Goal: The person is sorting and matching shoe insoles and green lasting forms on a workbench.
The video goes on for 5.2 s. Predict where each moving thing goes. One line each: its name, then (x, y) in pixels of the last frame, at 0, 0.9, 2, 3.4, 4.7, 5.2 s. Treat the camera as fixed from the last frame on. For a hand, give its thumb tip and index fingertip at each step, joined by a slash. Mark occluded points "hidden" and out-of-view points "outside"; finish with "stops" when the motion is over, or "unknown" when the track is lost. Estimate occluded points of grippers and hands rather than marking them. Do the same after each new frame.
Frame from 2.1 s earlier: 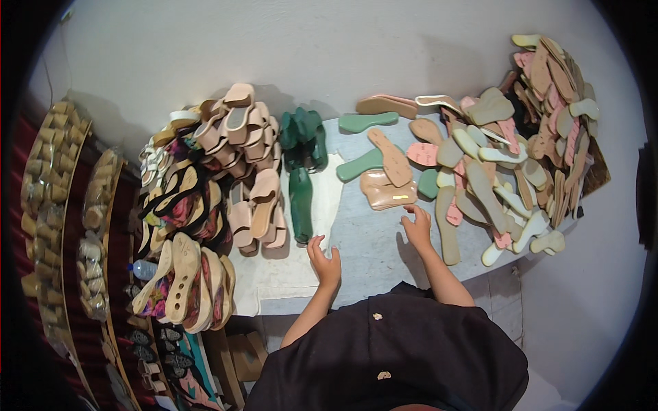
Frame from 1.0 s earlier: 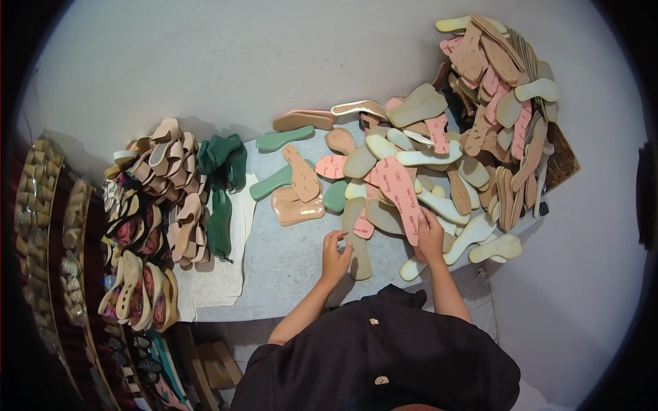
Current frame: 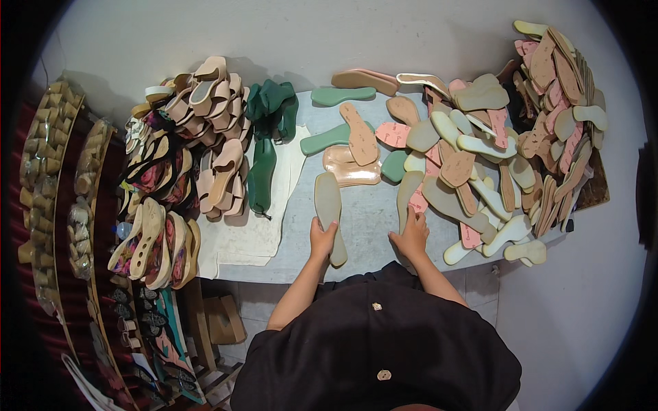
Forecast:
beige insole: (407, 201) (356, 216) (330, 218) (329, 216) hidden hidden
olive square-toed insole: (419, 197) (419, 197) (419, 197) (420, 192) (325, 217) (329, 222)
left hand: (335, 222)/(329, 218) (325, 227)/(319, 219) (330, 239)/(321, 220) (340, 233)/(315, 215) (319, 232)/(318, 226) (325, 243)/(322, 237)
right hand: (394, 236)/(411, 207) (352, 238)/(365, 206) (338, 240)/(342, 222) (413, 207)/(419, 198) (355, 231)/(357, 226) (340, 247)/(343, 238)

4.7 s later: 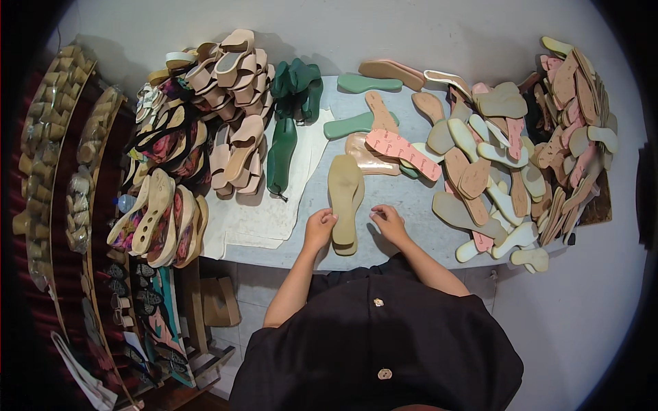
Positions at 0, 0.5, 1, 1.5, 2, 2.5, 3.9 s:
olive square-toed insole: (344, 199) (348, 205) (344, 200) (331, 198) (330, 199) hidden hidden
beige insole with pink printed back: (403, 154) (403, 154) (403, 154) (403, 154) (406, 137) (335, 193) (329, 197)
left hand: (335, 215)/(335, 208) (341, 226)/(337, 220) (344, 228)/(340, 218) (337, 223)/(331, 215) (329, 206)/(317, 192) (328, 210)/(331, 208) (327, 210)/(314, 197)
right hand: (371, 217)/(373, 212) (354, 232)/(358, 223) (348, 239)/(352, 219) (385, 181)/(395, 163) (415, 159)/(413, 160) (348, 210)/(347, 211) (342, 218)/(350, 223)

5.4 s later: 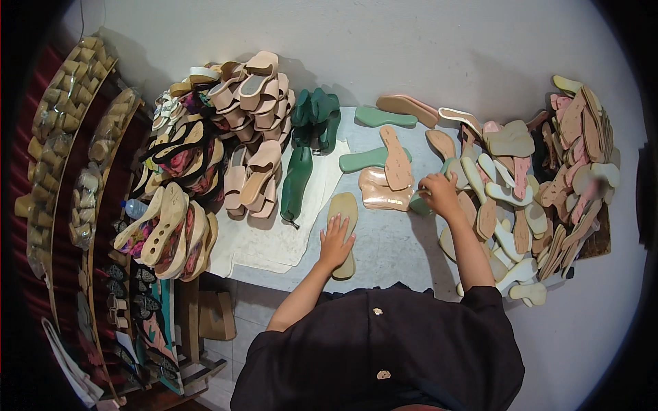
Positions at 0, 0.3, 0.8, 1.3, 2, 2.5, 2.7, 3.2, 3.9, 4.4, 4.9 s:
beige insole with pink printed back: (343, 226) (345, 245) (345, 245) hidden hidden hidden hidden hidden hidden hidden hidden
pale yellow insole with grey back: (444, 177) (409, 191) (337, 217) (343, 227) stops
pale yellow insole with tan back: (486, 218) (486, 218) (486, 218) (486, 218) (486, 218) (486, 218) (486, 218) (486, 218) (486, 218) (483, 219) (508, 217)
left hand: (354, 237)/(346, 218) (347, 227)/(336, 206) (336, 236)/(333, 228) (340, 246)/(327, 236) (342, 248)/(328, 233) (339, 246)/(327, 231) (340, 246)/(328, 232) (350, 245)/(345, 225) (350, 241)/(345, 222) (353, 240)/(349, 223) (402, 245)/(403, 232)
right hand: (425, 200)/(423, 192) (413, 181)/(416, 171) (366, 207)/(374, 187) (349, 255)/(353, 236) (347, 258)/(354, 237) (346, 258)/(353, 237) (346, 258)/(352, 237) (400, 245)/(400, 226) (450, 258)/(452, 240) (468, 239)/(493, 227) (507, 230)/(513, 221)

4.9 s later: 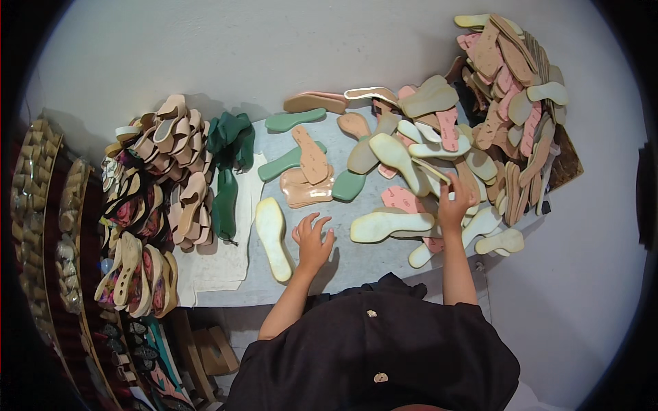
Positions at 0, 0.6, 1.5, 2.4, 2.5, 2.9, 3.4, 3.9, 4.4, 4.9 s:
pale yellow insole with tan back: (434, 173) (415, 207) (316, 234) (314, 246) (314, 246) (312, 246) hidden hidden hidden hidden
pale yellow square-toed insole: (391, 224) (391, 224) (383, 225) (324, 234) (324, 235) (321, 238) stops
left hand: (332, 234)/(329, 221) (367, 245)/(358, 222) (321, 251)/(313, 243) (303, 258)/(300, 242) (307, 259)/(304, 244) (315, 265)/(315, 252) (315, 260)/(311, 246) (315, 252)/(304, 235) (314, 251)/(305, 231) (331, 243)/(325, 223)
right hand: (441, 187)/(446, 176) (445, 181)/(440, 177) (398, 237)/(394, 212) (326, 238)/(335, 235) (327, 237)/(336, 232) (328, 241)/(341, 227) (323, 246)/(339, 227) (320, 254)/(334, 224) (319, 252)/(332, 223) (389, 194)/(409, 176)

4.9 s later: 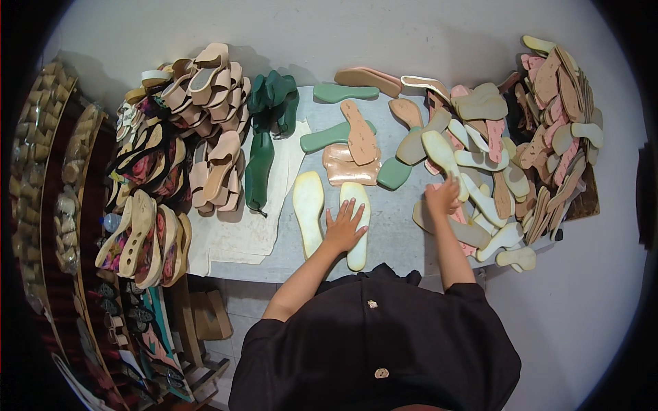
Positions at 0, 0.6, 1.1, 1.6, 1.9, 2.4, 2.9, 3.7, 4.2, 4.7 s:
pale yellow insole: (445, 161) (446, 148) (359, 213) (355, 219) stops
grey insole: (463, 229) (463, 229) (463, 229) (463, 229) (463, 229) (463, 229) (463, 229) (463, 229) (463, 229) (437, 213)
left hand: (365, 228)/(362, 206) (360, 226)/(358, 205) (333, 232)/(335, 210) (331, 236)/(336, 214) (305, 240)/(324, 222) (312, 248)/(332, 249) (318, 247)/(332, 249) (319, 244)/(334, 248) (304, 251)/(330, 226) (311, 225)/(309, 200)
right hand: (428, 189)/(450, 175) (439, 187)/(457, 182) (359, 243)/(377, 240) (354, 248)/(371, 247) (353, 249)/(375, 242) (346, 258)/(376, 241) (351, 256)/(375, 242) (354, 255)/(376, 245) (413, 244)/(435, 223) (436, 234)/(456, 219)

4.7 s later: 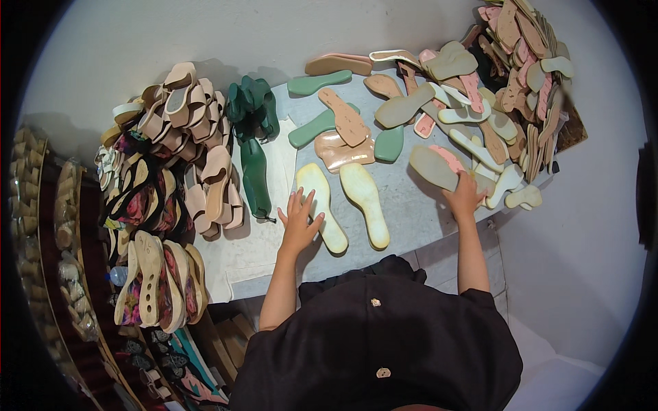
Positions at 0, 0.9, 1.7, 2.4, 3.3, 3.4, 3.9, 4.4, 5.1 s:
grey insole: (440, 173) (321, 202) (320, 199) (320, 197) (321, 206) (321, 206) (321, 207) (320, 207) (308, 195)
pink printed insole with grey back: (451, 160) (451, 160) (451, 160) (451, 160) (451, 160) (451, 160) (451, 160) (451, 160) (438, 159)
left hand: (323, 217)/(314, 194) (314, 224)/(304, 204) (317, 224)/(307, 202) (315, 224)/(306, 203) (334, 250)/(331, 221) (334, 249)/(331, 221) (317, 207)/(307, 186) (331, 211)/(325, 189) (360, 196)/(355, 186)
right hand: (443, 193)/(459, 175) (320, 228)/(336, 203) (319, 225)/(331, 202) (322, 219)/(333, 202) (352, 262)/(350, 232) (351, 262)/(351, 231) (337, 252)/(343, 222) (389, 212)/(398, 189) (431, 182)/(430, 181)

